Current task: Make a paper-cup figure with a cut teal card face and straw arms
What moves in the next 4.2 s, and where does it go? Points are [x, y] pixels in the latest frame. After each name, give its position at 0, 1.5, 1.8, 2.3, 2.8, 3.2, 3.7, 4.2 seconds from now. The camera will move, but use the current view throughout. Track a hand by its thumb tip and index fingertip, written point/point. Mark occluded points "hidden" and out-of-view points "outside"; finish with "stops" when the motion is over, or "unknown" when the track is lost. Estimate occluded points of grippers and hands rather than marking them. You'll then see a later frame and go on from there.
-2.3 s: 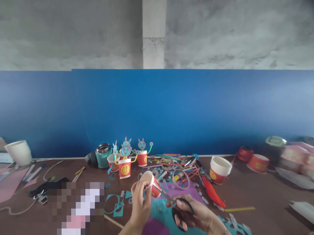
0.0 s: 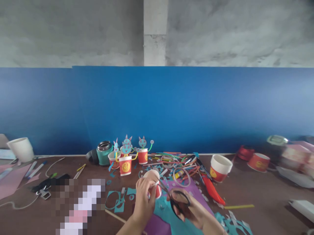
red and white paper cup: [153, 183] [147, 178] [147, 179] [145, 179] [141, 175] stops
black-handled scissors: [173, 198] [170, 199] [175, 196] [168, 200] [161, 203] stops
thin wooden stick: [122, 220] [122, 220] [122, 220] [122, 220] [122, 220] [122, 220] [122, 220] [146, 224]
left hand: [153, 185]/[156, 188] [150, 179]/[144, 172] [150, 179]/[144, 171] [148, 178]/[143, 169] [141, 173]/[138, 166] [141, 172]/[141, 166] [141, 172]/[138, 165] [140, 173]/[136, 166]
right hand: [172, 192]/[169, 201] [173, 189]/[159, 198] [178, 187]/[166, 194] [172, 203]/[173, 198] unknown

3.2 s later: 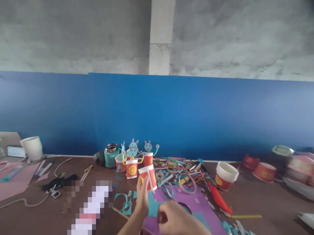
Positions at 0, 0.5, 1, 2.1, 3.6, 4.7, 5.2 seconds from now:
red and white paper cup: [148, 179] [148, 178] [147, 179] [162, 190] [160, 188] [152, 181] [153, 182]
thin wooden stick: [127, 218] [127, 218] [157, 227] [179, 171] [163, 203] [181, 212] [181, 213]
left hand: [148, 176]/[147, 171] [148, 177]/[144, 169] [147, 177]/[142, 170] [166, 199]/[163, 182] [169, 199]/[163, 181] [158, 187]/[151, 175] [158, 186]/[152, 174]
right hand: [163, 225]/[157, 223] [177, 219]/[170, 221] [168, 232]/[164, 233] [177, 167]/[178, 169] [164, 180]/[166, 183] [169, 201]/[186, 212] [169, 199]/[182, 209]

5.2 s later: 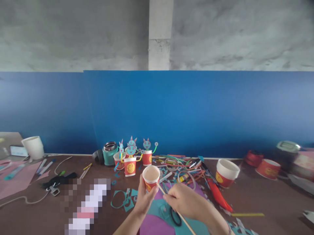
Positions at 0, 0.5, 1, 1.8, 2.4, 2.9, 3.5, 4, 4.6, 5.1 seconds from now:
thin wooden stick: [177, 210] [176, 212] [175, 211] [174, 209] [175, 208] [174, 209] [172, 206] [174, 199] stops
right hand: [166, 196]/[179, 206] [165, 196]/[178, 208] [165, 196]/[175, 212] [163, 192]/[171, 213] [163, 192]/[171, 213] [163, 192]/[171, 213] [160, 190]/[168, 207] [160, 189]/[170, 200] [160, 187]/[167, 201] [161, 189]/[166, 203]

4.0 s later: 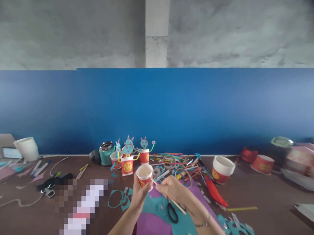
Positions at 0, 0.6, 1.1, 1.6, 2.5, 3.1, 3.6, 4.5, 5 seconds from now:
red and white paper cup: [145, 177] [144, 177] [144, 177] [152, 179] [142, 174] [146, 175] [152, 178] [153, 180] [154, 181]
black-handled scissors: [171, 207] [171, 207] [171, 207] [171, 207] [169, 208] [169, 194] [162, 191] [163, 189] [164, 188]
thin wooden stick: [169, 197] [168, 197] [169, 199] [163, 206] [150, 222] stops
left hand: [151, 180]/[144, 168] [150, 179]/[143, 168] [151, 180]/[145, 170] [157, 184]/[151, 172] [148, 176]/[140, 168] [151, 178]/[143, 168] [157, 184]/[150, 172] [160, 188]/[153, 174] [158, 188]/[154, 175]

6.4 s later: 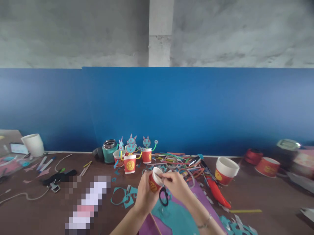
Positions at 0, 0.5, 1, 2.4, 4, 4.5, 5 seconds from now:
red and white paper cup: [156, 180] [157, 180] [160, 183] [143, 171] [158, 180] [167, 192] [153, 182]
black-handled scissors: [164, 189] [168, 191] [179, 194] [180, 201] stops
thin wooden stick: [154, 221] [154, 221] [154, 221] [164, 215] [171, 194] [168, 201] [172, 183]
left hand: [159, 185]/[156, 173] [161, 187]/[155, 175] [165, 191]/[160, 176] [149, 173]/[139, 165] [160, 187]/[156, 173] [169, 205]/[163, 179] [162, 187]/[156, 174]
right hand: [165, 180]/[158, 177] [167, 179]/[159, 177] [175, 179]/[172, 186] [172, 219]/[167, 219] [164, 183]/[166, 179] [168, 167]/[170, 176] unknown

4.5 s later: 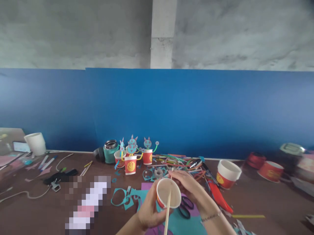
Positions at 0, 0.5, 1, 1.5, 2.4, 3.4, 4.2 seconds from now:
red and white paper cup: [167, 195] [153, 184] [157, 187] [157, 188] [151, 178] [147, 177] [144, 175]
black-handled scissors: [184, 205] [184, 205] [184, 205] [184, 205] [184, 205] [184, 205] [179, 199]
thin wooden stick: [169, 204] [173, 186] [176, 173] [169, 179] [177, 173] [171, 210] [155, 217]
left hand: [169, 208]/[164, 180] [162, 189]/[156, 176] [164, 195]/[159, 179] [164, 194]/[156, 178] [157, 182]/[146, 170] [144, 172]/[149, 173] [141, 169]/[145, 171]

